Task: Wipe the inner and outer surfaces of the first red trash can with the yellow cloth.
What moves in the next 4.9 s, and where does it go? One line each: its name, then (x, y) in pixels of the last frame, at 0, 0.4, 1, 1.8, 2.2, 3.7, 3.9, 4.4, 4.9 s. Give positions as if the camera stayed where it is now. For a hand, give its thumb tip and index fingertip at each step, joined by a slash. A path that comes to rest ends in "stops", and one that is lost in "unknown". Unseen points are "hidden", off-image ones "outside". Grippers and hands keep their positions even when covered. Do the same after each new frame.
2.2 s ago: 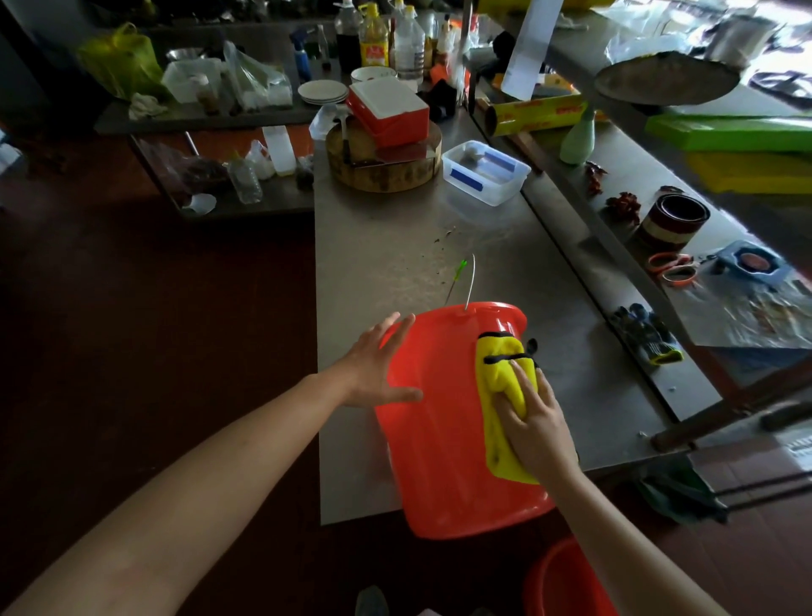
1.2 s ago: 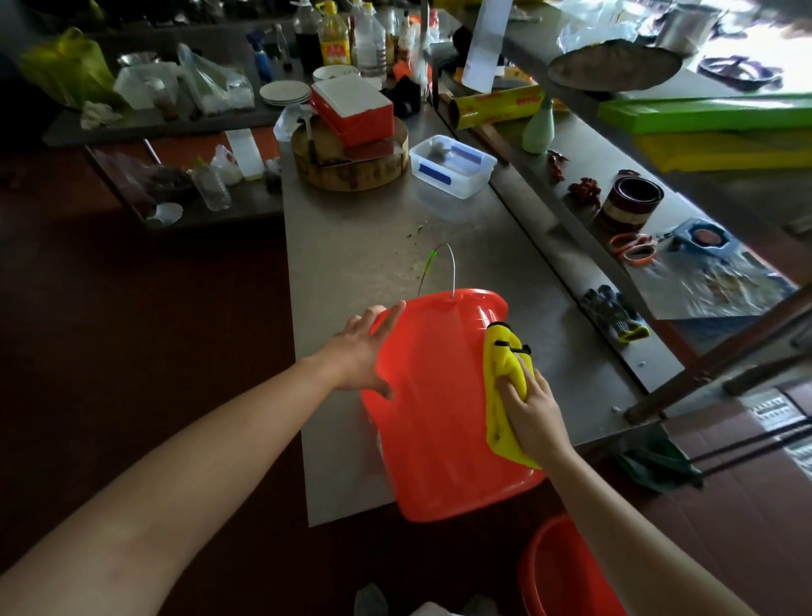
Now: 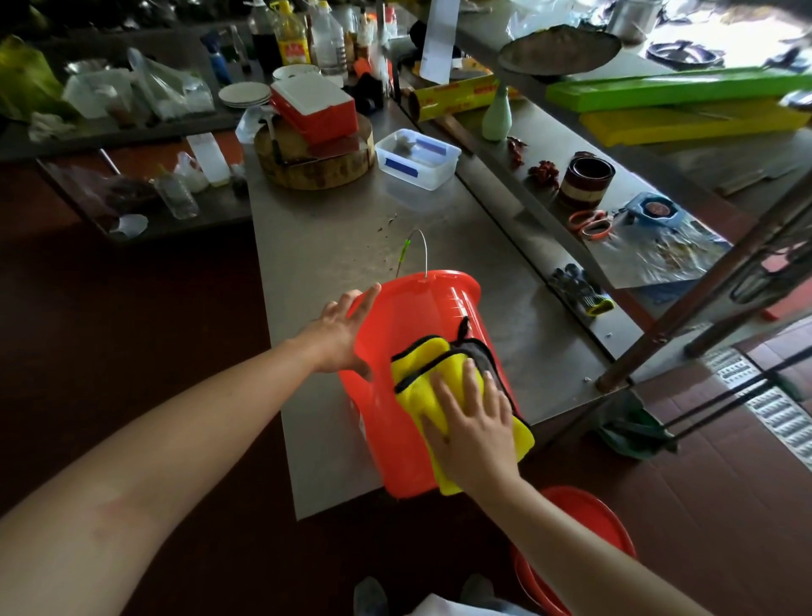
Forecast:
red plastic trash can: (429, 381) (430, 380) (429, 380) (429, 382) (427, 380) (419, 378) (421, 378) (417, 382) (405, 385)
yellow cloth with black trim: (459, 406) (440, 418) (489, 413) (453, 431) (418, 348) (457, 416) (459, 418) (436, 393) (444, 426)
left hand: (374, 383)/(377, 283) (372, 386)/(372, 285) (378, 382)/(379, 283) (364, 380)/(370, 288) (346, 355)/(370, 287) (330, 336)/(345, 292) (377, 300)/(390, 261) (386, 294)/(385, 269) (363, 300)/(362, 280)
right hand: (423, 423)/(434, 382) (419, 444)/(422, 397) (459, 421)/(474, 384) (424, 450)/(426, 408) (381, 357)/(389, 318) (431, 425)/(437, 382) (433, 433)/(438, 390) (404, 387)/(413, 347) (418, 441)/(426, 396)

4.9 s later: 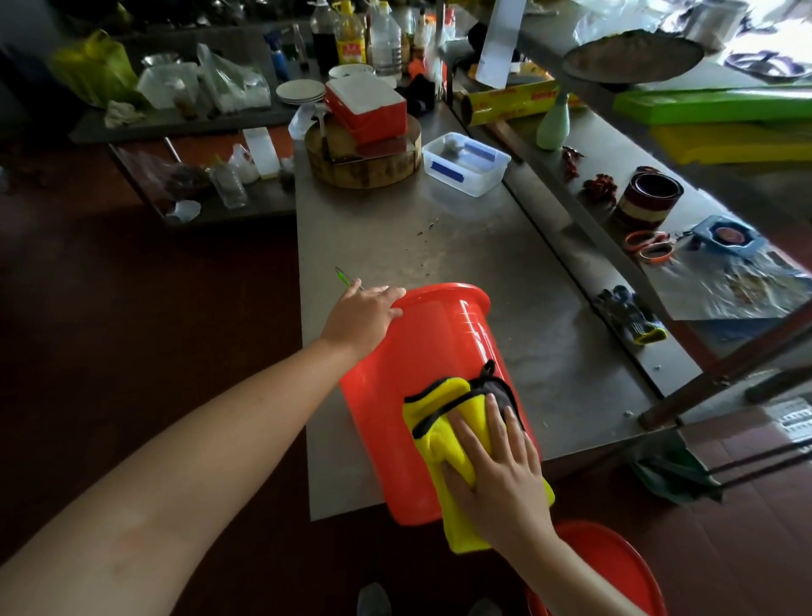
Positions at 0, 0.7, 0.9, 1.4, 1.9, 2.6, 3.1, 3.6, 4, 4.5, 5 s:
red plastic trash can: (434, 400) (414, 404) (412, 405) (409, 413) (428, 413) (424, 392) (428, 391) (428, 391) (429, 389) (427, 391) (434, 389)
yellow cloth with black trim: (472, 451) (421, 371) (442, 420) (422, 444) (429, 385) (468, 344) (420, 375) (491, 358) (416, 396) (485, 373) (414, 423)
left hand: (399, 307)/(400, 287) (358, 315)/(367, 301) (342, 327)/(353, 312) (414, 299)/(410, 297) (391, 307)/(400, 301) (373, 300)/(387, 285) (378, 298)/(393, 282) (380, 299)/(391, 284) (385, 297)/(395, 282) (384, 298)/(393, 283) (393, 293)/(401, 278)
right hand: (443, 463)/(456, 415) (394, 376)/(404, 337) (414, 425)/(423, 381) (389, 452)/(397, 406) (394, 384)/(405, 345) (458, 336)/(462, 303) (378, 393)/(385, 350) (477, 342)/(487, 321) (379, 426)/(376, 377) (479, 360)/(487, 337) (381, 460)/(377, 418)

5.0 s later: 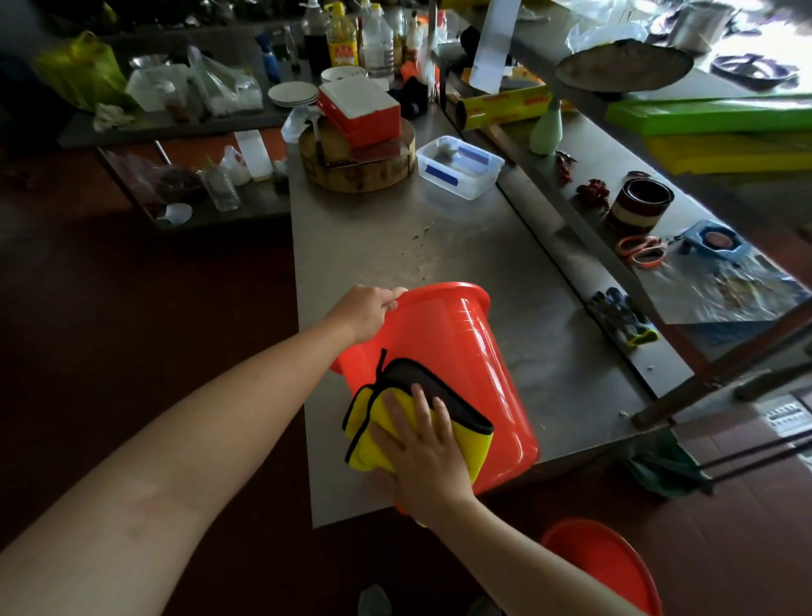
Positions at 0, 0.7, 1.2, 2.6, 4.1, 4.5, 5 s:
red plastic trash can: (434, 396) (435, 391) (445, 389) (427, 393) (424, 398) (408, 402) (395, 406)
yellow cloth with black trim: (415, 431) (504, 395) (449, 445) (453, 418) (446, 441) (423, 357) (432, 439)
left hand: (392, 302)/(399, 286) (396, 302)/(404, 284) (404, 297)/(412, 283) (373, 312)/(383, 296) (412, 293)/(418, 279) (390, 297)/(398, 286) (357, 312)/(369, 298)
right hand: (383, 468)/(378, 426) (502, 386)/(509, 359) (423, 481)/(417, 435) (421, 433)/(425, 386) (419, 445)/(421, 404) (390, 353)/(393, 318) (410, 448)/(409, 404)

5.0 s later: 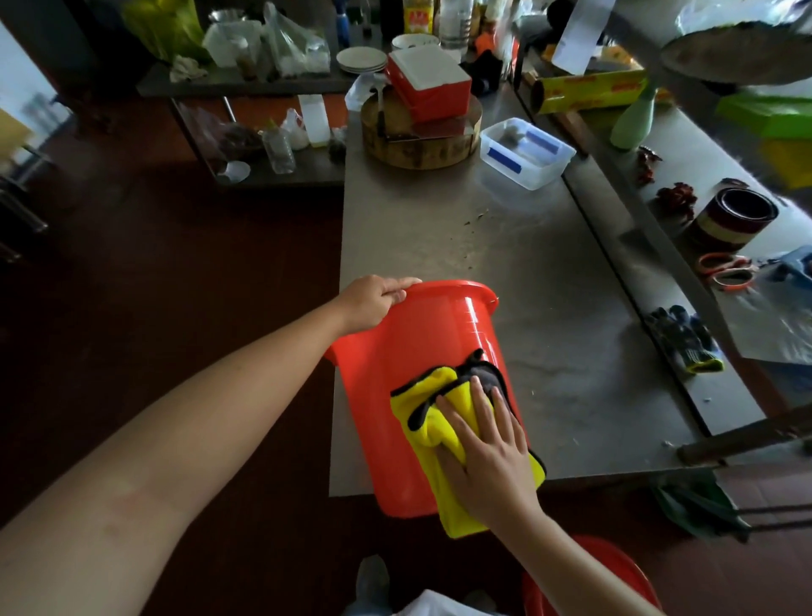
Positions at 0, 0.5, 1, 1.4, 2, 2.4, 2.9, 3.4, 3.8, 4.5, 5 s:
red plastic trash can: (428, 396) (431, 403) (457, 404) (451, 404) (442, 406) (441, 405) (438, 402) (454, 398) (452, 392) (466, 384) (474, 379)
yellow cloth with black trim: (463, 438) (449, 453) (458, 390) (458, 368) (434, 374) (484, 356) (410, 395) (447, 389) (487, 367) (441, 388) (518, 378)
left hand: (403, 294)/(417, 282) (463, 286)/(448, 287) (438, 292)/(443, 293) (400, 306)/(408, 309) (441, 295)/(443, 290) (438, 293)/(442, 287) (433, 298)/(441, 288) (384, 318)/(404, 291) (401, 311)/(373, 331) (388, 303)/(414, 278) (402, 297)/(430, 269)
right hand: (439, 443)/(445, 399) (420, 459)/(424, 417) (421, 386)/(430, 347) (426, 365)/(436, 322) (393, 375)/(401, 334) (473, 345)/(484, 311) (371, 418)/(374, 371) (413, 404)/(420, 362) (466, 362)/(475, 328) (414, 403)/(417, 364) (494, 369)/(509, 338)

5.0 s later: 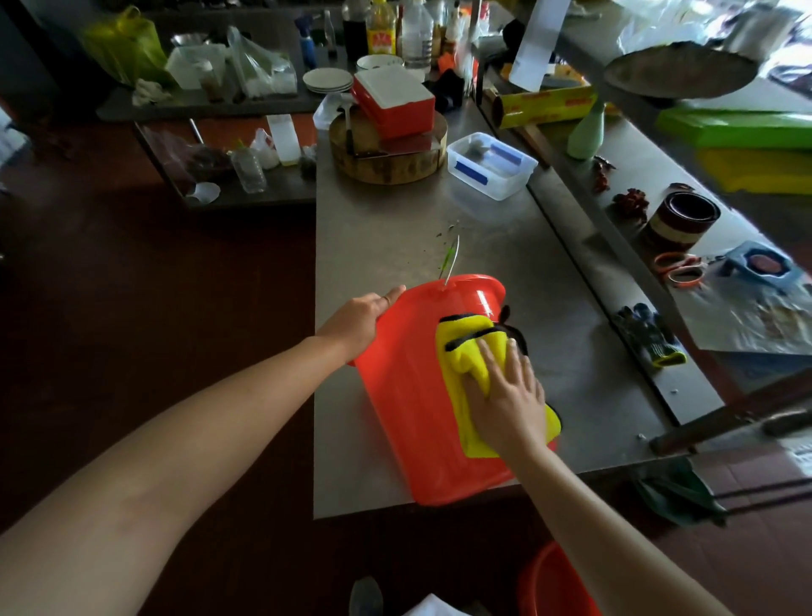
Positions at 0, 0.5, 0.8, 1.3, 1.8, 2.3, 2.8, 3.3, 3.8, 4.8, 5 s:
red plastic trash can: (450, 387) (452, 384) (451, 384) (458, 383) (453, 381) (454, 382) (451, 386) (449, 386) (442, 389) (412, 392) (413, 393)
yellow cloth with black trim: (492, 384) (459, 405) (523, 399) (474, 427) (443, 347) (487, 431) (474, 406) (469, 377) (480, 431) (444, 426) (442, 425)
left hand: (375, 311)/(401, 282) (376, 309)/(403, 281) (383, 305)/(410, 278) (384, 304)/(416, 277) (382, 304)/(414, 278) (391, 304)/(412, 277) (429, 289)/(439, 276) (424, 292)/(432, 282) (422, 281)/(415, 294) (389, 297)/(394, 273) (400, 288)/(406, 277)
right hand: (468, 377)/(481, 345) (441, 417)/(446, 379) (522, 392)/(530, 366) (440, 444)/(446, 402) (402, 345)/(412, 311) (457, 433)/(466, 391) (443, 402)/(450, 365) (447, 380)/(454, 341) (453, 429)/(459, 387) (418, 427)/(425, 384) (413, 423)/(421, 382)

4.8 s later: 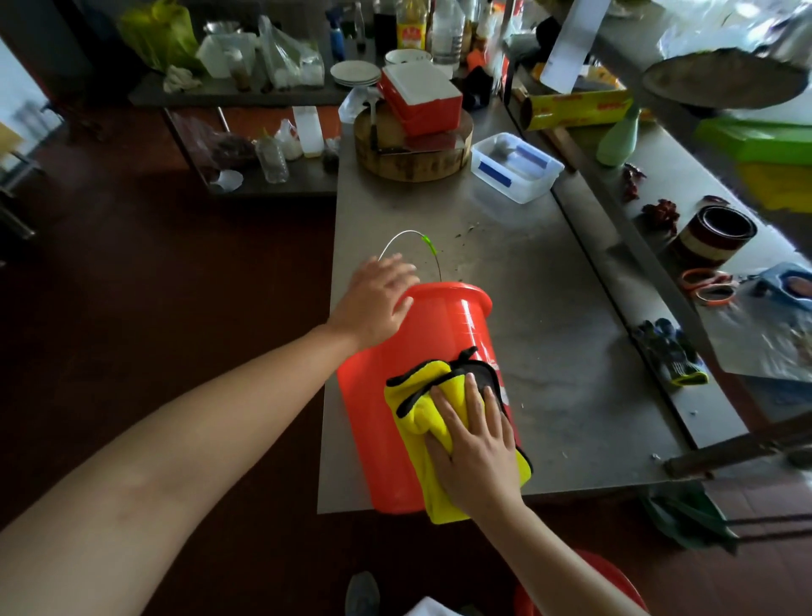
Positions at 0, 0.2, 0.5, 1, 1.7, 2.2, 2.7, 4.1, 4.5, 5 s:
red plastic trash can: (424, 396) (424, 396) (414, 398) (412, 397) (408, 405) (394, 387) (421, 400) (412, 416) stops
yellow cloth with black trim: (454, 433) (453, 433) (436, 366) (454, 427) (468, 449) (493, 412) (431, 370) (434, 375) (414, 360) (423, 359)
left hand: (406, 298)/(412, 274) (418, 290)/(424, 278) (406, 289)/(413, 280) (399, 292)/(407, 284) (390, 300)/(392, 290) (305, 325)/(303, 316) (308, 392)/(288, 389) (349, 357)/(348, 348) (355, 360)/(360, 338) (353, 361)/(346, 339)
right hand: (428, 432)/(438, 389) (424, 429)/(434, 387) (407, 356)/(416, 319) (434, 423)/(442, 380) (462, 440)/(473, 401) (489, 409)/(509, 372) (406, 373)/(410, 323) (396, 384)/(404, 345) (365, 353)/(376, 317) (364, 354)/(386, 319)

